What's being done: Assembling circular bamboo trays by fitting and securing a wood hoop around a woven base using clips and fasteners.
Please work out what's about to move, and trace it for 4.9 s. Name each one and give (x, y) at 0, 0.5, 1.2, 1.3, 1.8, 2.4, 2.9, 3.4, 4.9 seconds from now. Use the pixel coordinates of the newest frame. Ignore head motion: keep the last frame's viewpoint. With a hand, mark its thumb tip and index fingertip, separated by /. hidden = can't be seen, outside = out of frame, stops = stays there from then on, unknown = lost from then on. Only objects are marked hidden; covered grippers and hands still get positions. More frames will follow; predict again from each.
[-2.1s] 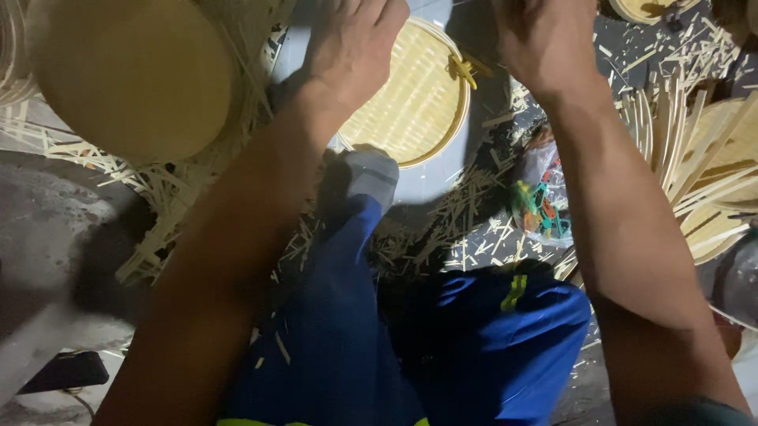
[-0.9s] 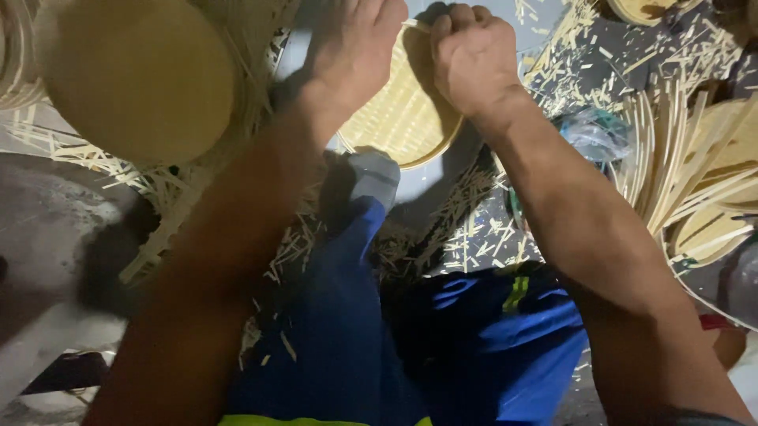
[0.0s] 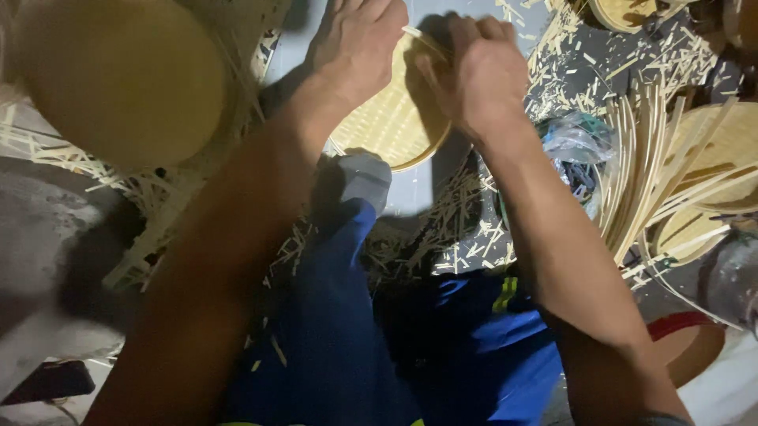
round woven bamboo tray: (386, 99) (385, 100) (384, 101) (384, 92) (389, 100) (400, 113) (421, 128) (409, 111) (385, 110)
yellow clip: hidden hidden (439, 47) (446, 46) (450, 55) (484, 105) (470, 137) (455, 170) hidden
left hand: (392, 37)/(401, 22) (385, 38)/(397, 18) (349, 146)/(345, 50) (351, 145)/(347, 48) (329, 114)/(335, 73) (347, 103)/(356, 86) (376, 91)/(378, 74) (368, 93)/(378, 74) (361, 94)/(366, 68)
right hand: (432, 59)/(450, 32) (435, 47)/(434, 29) (431, 161)/(466, 79) (431, 158)/(465, 76) (484, 109)/(495, 86) (663, 87)/(690, 53) (434, 74)/(440, 86) (413, 71)/(411, 41) (385, 80)/(376, 48)

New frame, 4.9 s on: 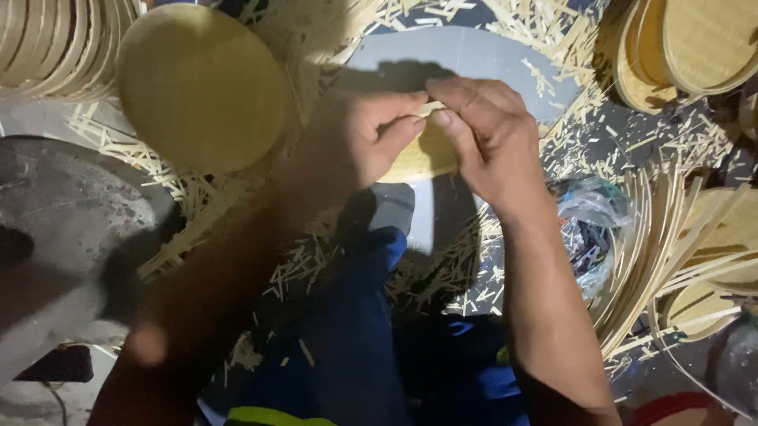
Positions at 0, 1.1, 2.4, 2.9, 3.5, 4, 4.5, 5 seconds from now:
round woven bamboo tray: (420, 144) (427, 172) (709, 74) stops
yellow clip: hidden (467, 175) outside hidden hidden hidden hidden hidden
round woven bamboo tray: (201, 90) (201, 90) hidden hidden (225, 112) (427, 129) stops
thin bamboo hoop strip: hidden hidden hidden hidden (674, 300) (555, 135) (530, 106) (517, 153)
left hand: (418, 123)/(423, 103) (441, 167)/(454, 150) unknown
right hand: (444, 114)/(440, 88) (492, 170)/(481, 153) (708, 274)/(695, 262) (666, 322)/(673, 320) (694, 289)/(698, 285) (581, 152)/(575, 150) (541, 116)/(537, 113) (499, 117)/(510, 112)

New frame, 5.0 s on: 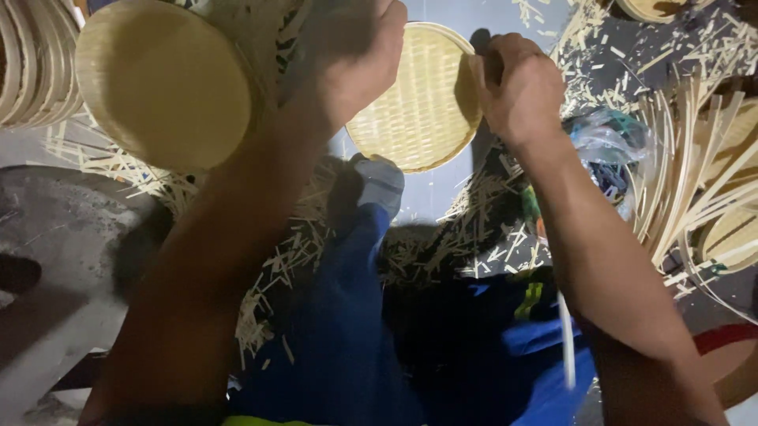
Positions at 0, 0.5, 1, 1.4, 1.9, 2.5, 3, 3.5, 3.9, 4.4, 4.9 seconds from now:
round woven bamboo tray: (412, 97) (414, 96) (404, 101) (400, 103) (391, 102) (392, 103) (391, 103) (387, 103) (400, 107) (399, 100) (404, 95)
thin bamboo hoop strip: (503, 101) (516, 95) (513, 106) (497, 93) (453, 66) (451, 61) outside (480, 113) (393, 34) (407, 25) (428, 22)
blue clip: hidden hidden hidden (502, 57) (396, 20) (395, 27) hidden hidden hidden (335, 119) (347, 132)
left hand: (390, 23)/(385, 22) (399, 30)/(389, 29) (369, 38)/(373, 35) (377, 38)/(381, 37) (374, 40)/(377, 32) (371, 37)/(376, 28) (384, 57)/(364, 36) (376, 45)/(366, 33) (358, 64)/(346, 50) (376, 30)/outside (365, 42)/(358, 7)
right hand: (477, 64)/(490, 55) (600, 184)/(599, 175) (586, 184)/(601, 172) (510, 62)/(516, 42) (408, 49)/(408, 5) (414, 58)/(419, 15) (423, 38)/(410, 28) (443, 65)/(451, 52) (421, 35)/(438, 33) (427, 42)/(436, 33) (461, 53)/(469, 60)

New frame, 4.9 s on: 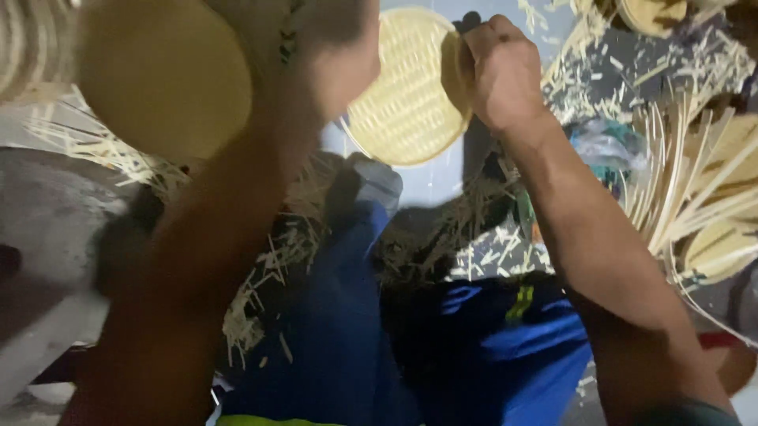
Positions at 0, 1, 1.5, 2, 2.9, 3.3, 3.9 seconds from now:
round woven bamboo tray: (405, 86) (385, 75) (407, 86) (403, 87) (389, 92) (392, 82) (388, 87)
thin bamboo hoop strip: (432, 14) (442, 25) (416, 16) (455, 32) (397, 19) (413, 6) (389, 15)
blue clip: (345, 122) (345, 139) (436, 159) (435, 154) (454, 98) hidden hidden
left hand: (367, 31)/outside (367, 9)/outside (397, 32)/(377, 12) (388, 19)/outside (384, 24)/outside (373, 17)/outside (344, 32)/outside
right hand: (463, 48)/(470, 55) (450, 53)/(454, 57) (426, 22)/(429, 16) (485, 60)/(497, 53) (416, 24)/(429, 19) (438, 33)/(451, 37) (399, 39)/(410, 16)

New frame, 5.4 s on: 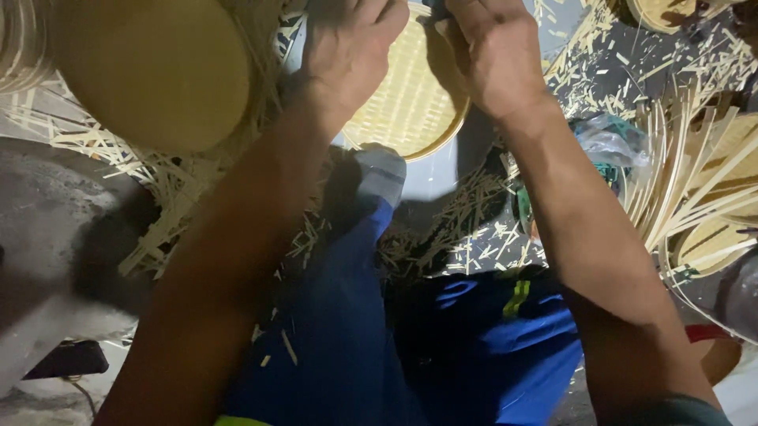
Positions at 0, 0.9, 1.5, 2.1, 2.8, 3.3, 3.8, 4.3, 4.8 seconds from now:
round woven bamboo tray: (400, 83) (404, 89) (417, 99) (422, 101) (421, 72) (415, 91) (381, 89) (399, 84) (407, 92)
blue clip: (438, 12) (452, 28) (469, 53) (461, 96) (452, 144) (421, 161) (312, 140) (329, 124) (342, 112)
left hand: (372, 29)/(396, 10) (356, 133)/(352, 40) (347, 88)/(343, 75) (355, 76)/(359, 59) (351, 56)/(364, 41) (381, 50)/(385, 31) (360, 49)/(364, 21) (348, 48)/(359, 28) (357, 68)/(363, 64)
right hand: (451, 26)/outside (450, 153)/(474, 60) (524, 40)/(528, 6) (452, 39)/(448, 53) outside (428, 24)/(426, 22) (417, 37)/(400, 5) (465, 31)/(446, 28) (484, 59)/(474, 22)

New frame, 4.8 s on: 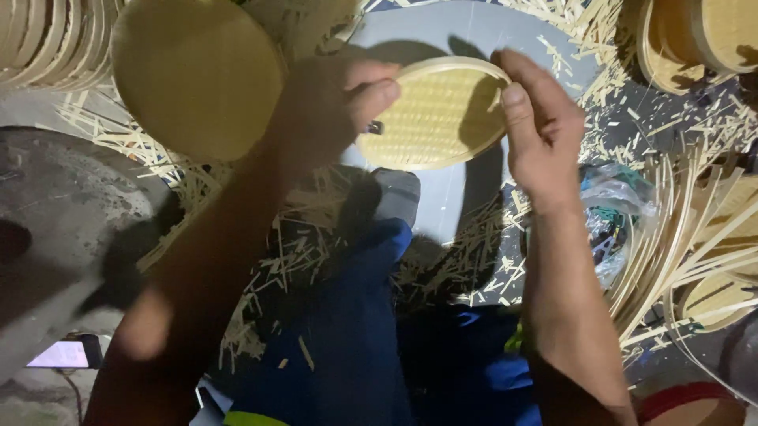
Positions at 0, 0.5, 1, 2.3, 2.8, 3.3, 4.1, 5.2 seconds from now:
round woven bamboo tray: (434, 114) (443, 112) (440, 151) (698, 35) (733, 50) (733, 50) (733, 50) hidden
blue clip: (372, 127) (427, 94) (455, 146) outside outside hidden hidden hidden
round woven bamboo tray: (197, 76) (197, 76) (197, 76) (197, 76) (184, 77) (172, 77) (417, 108) (438, 111)
thin bamboo hoop strip: hidden hidden hidden hidden hidden hidden (642, 153) (533, 134)
left hand: (391, 88)/(396, 85) (397, 88)/(414, 60) (427, 137)/(441, 115) (289, 65)/(279, 43) unknown
right hand: (511, 90)/(504, 56) (506, 80)/(495, 67) (468, 136)/(459, 125) outside/(732, 121) (744, 238)/(739, 227) (644, 295)/(652, 283) (653, 206)/(654, 208) (505, 83)/(519, 81)

